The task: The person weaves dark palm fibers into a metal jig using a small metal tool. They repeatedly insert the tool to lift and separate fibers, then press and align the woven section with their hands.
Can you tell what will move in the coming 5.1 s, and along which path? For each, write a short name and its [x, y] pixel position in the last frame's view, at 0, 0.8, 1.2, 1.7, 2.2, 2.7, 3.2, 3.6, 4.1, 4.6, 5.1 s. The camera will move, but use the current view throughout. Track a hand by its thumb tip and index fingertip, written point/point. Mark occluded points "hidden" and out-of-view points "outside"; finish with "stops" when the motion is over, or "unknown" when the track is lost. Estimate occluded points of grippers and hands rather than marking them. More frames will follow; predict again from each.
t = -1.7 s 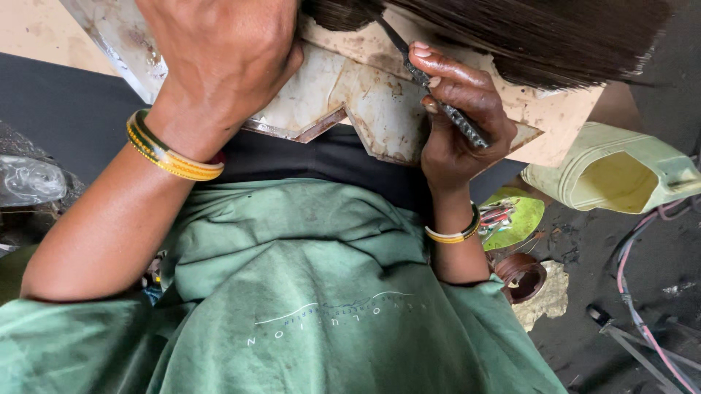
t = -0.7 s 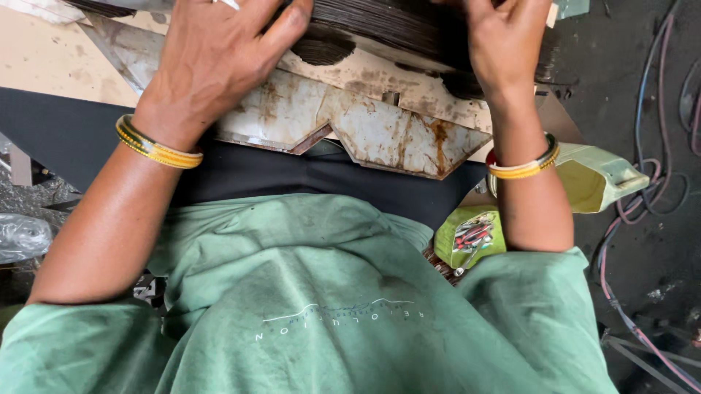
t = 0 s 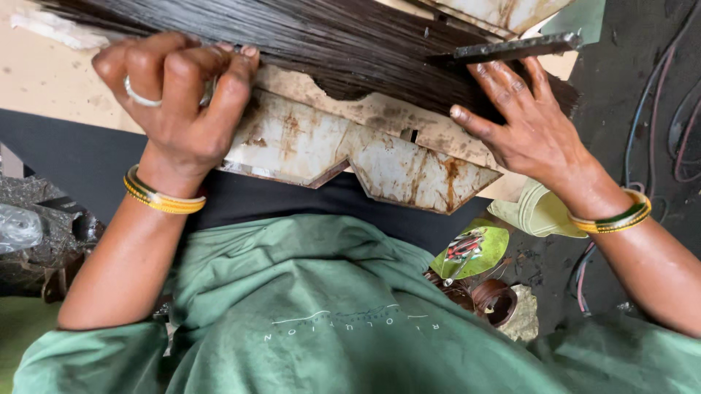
small metal knife tool: [506, 49] [506, 84] [504, 110] [500, 106] hidden hidden hidden [467, 45] [467, 45] hidden hidden
pale rust-stained notched metal plate: [345, 148] [345, 148] [345, 148] [345, 148] [345, 141] [349, 134] [353, 157] [329, 159] [239, 157] [299, 178] [319, 166]
dark fiber bundle: [329, 42] [309, 48] [306, 61] [308, 56] [395, 93] stops
left hand: [236, 74]/[235, 71] [204, 86]/[212, 80] [200, 92]/[204, 89] [188, 79]/[188, 92] [331, 181]/[337, 105] [330, 168]/[332, 98] [318, 174]/[345, 133] [314, 160]/[342, 142] [77, 135]/[71, 116] [122, 153]/[151, 132] [223, 158]/[214, 104]
right hand: [477, 127]/[448, 109] [454, 126]/[412, 115] [433, 145]/[407, 127] [426, 144]/[405, 122] [354, 183]/[388, 126] [370, 175]/[398, 121] [361, 182]/[410, 146] [381, 171]/[404, 165] [377, 175]/[379, 184] [376, 195]/[397, 195] [376, 186]/[387, 153]

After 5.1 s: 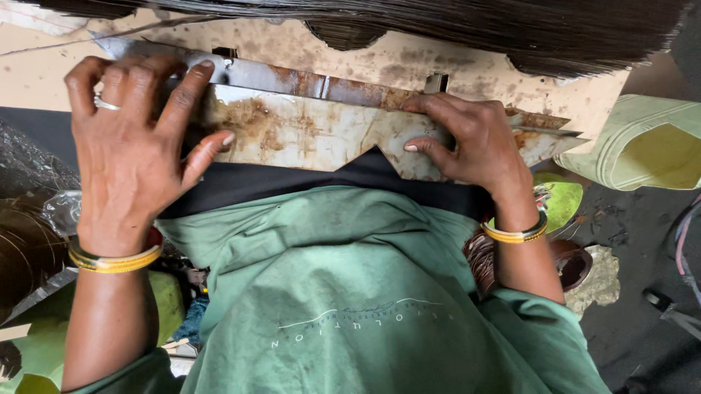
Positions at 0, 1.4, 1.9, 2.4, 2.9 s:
pale rust-stained notched metal plate: [334, 131] [374, 109] [381, 121] [380, 137] [379, 107]
brown rusty metal plate: [326, 88] hidden hidden [381, 138] [377, 106]
left hand: [227, 134]/[204, 74] [356, 153]/[363, 62] [355, 164]/[364, 78] [334, 127]/[364, 110] [329, 112]/[359, 93]
right hand: [407, 148]/[417, 106] [399, 155]/[417, 86] [399, 163]/[418, 96] [399, 147]/[434, 116] [410, 105]/[427, 94]

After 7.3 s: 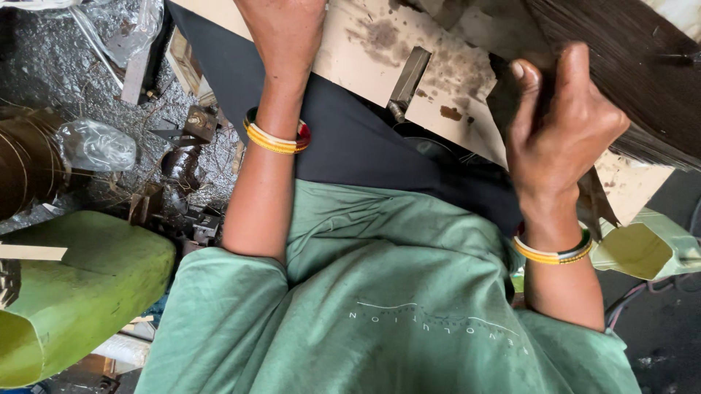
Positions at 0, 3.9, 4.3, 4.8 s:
dark fiber bundle: [624, 60] hidden hidden [508, 73]

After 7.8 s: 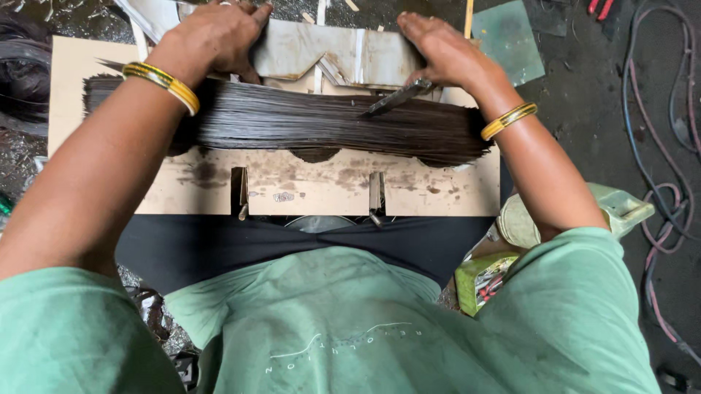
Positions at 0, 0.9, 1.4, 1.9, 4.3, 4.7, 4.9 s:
stack of grey notched metal plates: [326, 50] [316, 48] [323, 50] [322, 50] [330, 158] [324, 205] [326, 201]
left hand: [268, 93]/outside [264, 80]/[271, 9] unknown
right hand: [389, 84]/outside [384, 95]/[367, 13] [396, 100]/[384, 16] [393, 100]/[389, 26] [462, 238]/[471, 157] [408, 247]/[403, 189] [404, 237]/[394, 181]

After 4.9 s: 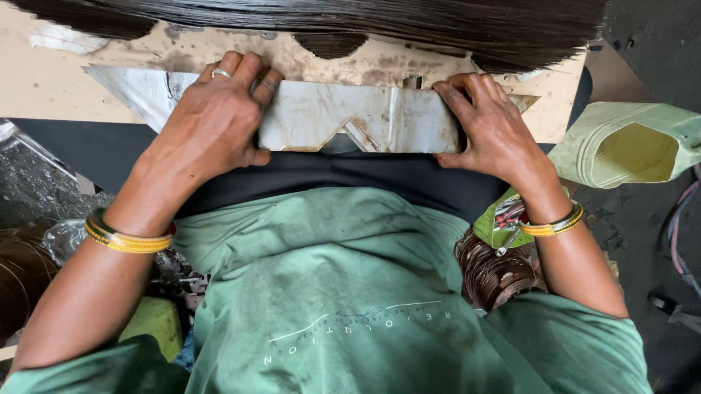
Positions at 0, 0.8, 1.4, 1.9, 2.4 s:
stack of grey notched metal plates: [348, 109] [350, 112] [353, 107] [357, 101] [382, 111]
left hand: [262, 157]/[274, 72] [327, 154]/[320, 85] [328, 142]/[316, 89] [332, 136]/[320, 76] [339, 155]/[357, 90]
right hand: [442, 161]/[441, 86] [377, 148]/[393, 85] [382, 145]/[394, 84] [381, 137]/[396, 78] [388, 153]/[428, 99]

